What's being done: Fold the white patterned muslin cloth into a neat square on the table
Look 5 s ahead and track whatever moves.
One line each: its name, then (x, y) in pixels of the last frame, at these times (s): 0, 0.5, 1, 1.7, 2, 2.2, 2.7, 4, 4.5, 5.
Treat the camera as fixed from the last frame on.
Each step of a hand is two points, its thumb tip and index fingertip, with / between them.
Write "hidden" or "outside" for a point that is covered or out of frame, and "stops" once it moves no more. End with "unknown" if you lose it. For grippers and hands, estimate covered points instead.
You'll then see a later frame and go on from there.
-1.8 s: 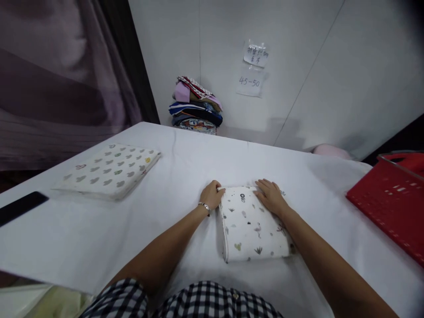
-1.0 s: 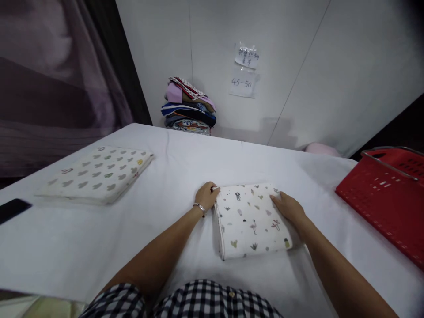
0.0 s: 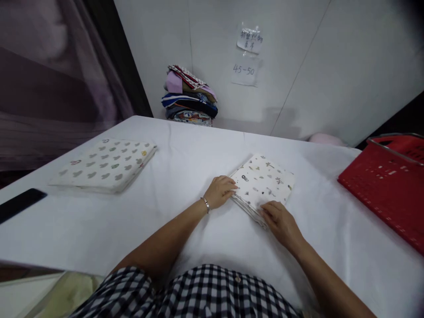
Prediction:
white muslin cloth with small animal and leaf print: (263, 186) (261, 185) (260, 183) (260, 186) (261, 185) (263, 186) (263, 188) (263, 186) (269, 196) (270, 194)
left hand: (234, 191)/(238, 189) (234, 194)/(239, 196) (231, 193)/(237, 194) (226, 192)/(232, 191) (234, 204)/(237, 202) (239, 210)/(241, 209) (240, 188)/(236, 190) (236, 186)/(234, 186) (256, 214)/(251, 212) (236, 170)/(236, 164)
right hand: (262, 211)/(258, 210) (261, 213)/(256, 213) (259, 217)/(254, 212) (260, 223)/(251, 212) (279, 224)/(268, 215) (284, 224)/(273, 215) (244, 210)/(239, 206) (253, 216)/(243, 205) (290, 231)/(278, 226) (267, 237)/(257, 224)

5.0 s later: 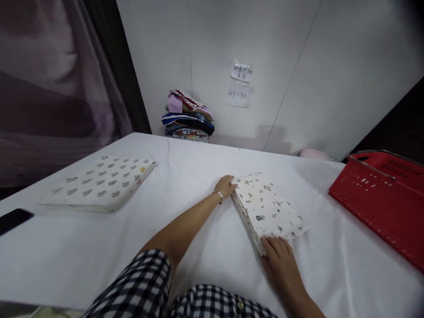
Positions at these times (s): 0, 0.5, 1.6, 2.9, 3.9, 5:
white muslin cloth with small animal and leaf print: (268, 208) (267, 202) (269, 203) (230, 188) stops
left hand: (234, 185)/(234, 179) (236, 205)/(233, 199) (242, 212)/(246, 205) (228, 204)/(228, 202) stops
right hand: (267, 254)/(257, 240) (302, 245)/(293, 232) (295, 244)/(290, 232) (245, 203)/(241, 202) (246, 207)/(242, 204) (246, 208)/(241, 202)

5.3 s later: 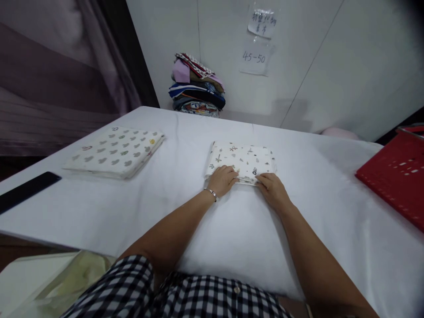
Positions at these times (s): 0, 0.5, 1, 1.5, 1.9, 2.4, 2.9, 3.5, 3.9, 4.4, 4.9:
left hand: (237, 179)/(237, 178) (229, 179)/(228, 178) (208, 176)/(213, 173) (206, 177)/(211, 175) (230, 182)/(236, 177) (228, 184)/(235, 176) unknown
right hand: (258, 183)/(253, 177) (259, 183)/(254, 179) (258, 183)/(253, 179) (260, 185)/(255, 179) (276, 182)/(273, 175) (283, 183)/(276, 179) (281, 182)/(274, 176) (279, 181)/(272, 177) (280, 180)/(273, 178) (276, 179)/(271, 180) (278, 183)/(272, 180)

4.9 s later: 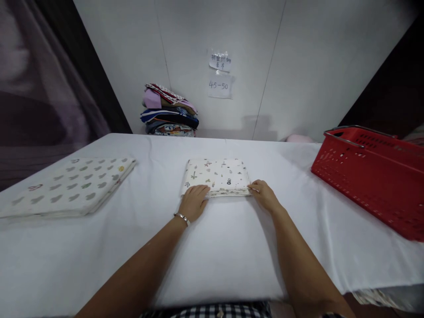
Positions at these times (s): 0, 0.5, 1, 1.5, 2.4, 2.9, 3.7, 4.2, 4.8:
left hand: (205, 198)/(211, 189) (205, 198)/(211, 189) (206, 199)/(212, 189) (206, 199)/(212, 189) (206, 199)/(212, 189) (203, 196)/(207, 191) (184, 196)/(187, 193) (184, 197)/(186, 191) (195, 196)/(191, 198)
right hand: (250, 189)/(246, 188) (251, 185)/(247, 186) (253, 192)/(248, 188) (256, 193)/(248, 188) (255, 196)/(248, 189) (253, 193)/(248, 189) (252, 194)/(250, 189) (251, 196)/(251, 189) (258, 192)/(256, 185)

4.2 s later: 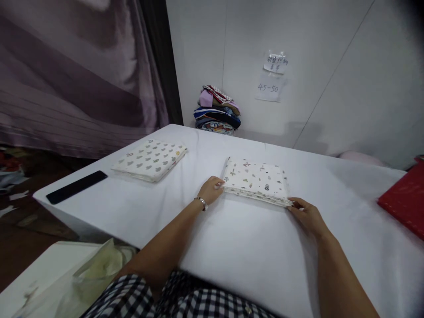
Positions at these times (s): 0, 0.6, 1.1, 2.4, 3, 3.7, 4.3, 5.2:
white muslin cloth with small animal and leaf print: (256, 180) (258, 183) (257, 182) (255, 193) (252, 198) (250, 196) (239, 183) (239, 183)
left hand: (222, 188)/(224, 184) (232, 190)/(228, 191) (230, 188)/(226, 187) (219, 188)/(225, 185) (244, 197)/(244, 183) (262, 244)/(268, 219) (227, 195)/(234, 187) (221, 209)/(226, 205)
right hand: (289, 207)/(288, 200) (297, 205)/(295, 198) (275, 205)/(271, 197) (253, 233)/(240, 221) (250, 195)/(247, 184) (274, 179)/(277, 179) (286, 201)/(282, 193) (257, 208)/(252, 204)

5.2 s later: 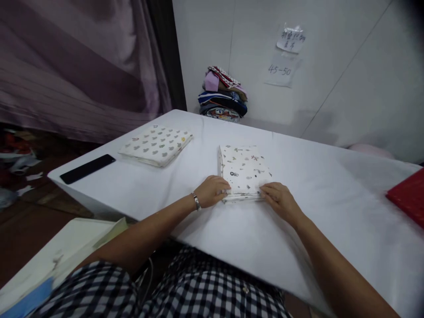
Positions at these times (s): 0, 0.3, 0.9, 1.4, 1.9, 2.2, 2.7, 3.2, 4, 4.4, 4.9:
left hand: (226, 194)/(231, 191) (228, 193)/(231, 193) (227, 191)/(227, 192) (224, 203)/(227, 197) (225, 199)/(227, 197) (228, 199)/(227, 197) (230, 200)/(228, 199) (229, 201)/(228, 199) (231, 202)/(228, 199) (235, 199)/(234, 198) (237, 202)/(234, 201)
right hand: (263, 194)/(257, 190) (254, 193)/(249, 192) (258, 198)/(251, 191) (274, 197)/(268, 190) (278, 197)/(273, 188) (280, 194)/(274, 186) (281, 195)/(276, 188) (278, 197)/(270, 190) (267, 197)/(261, 190) (256, 195)/(249, 193) (258, 197)/(251, 195)

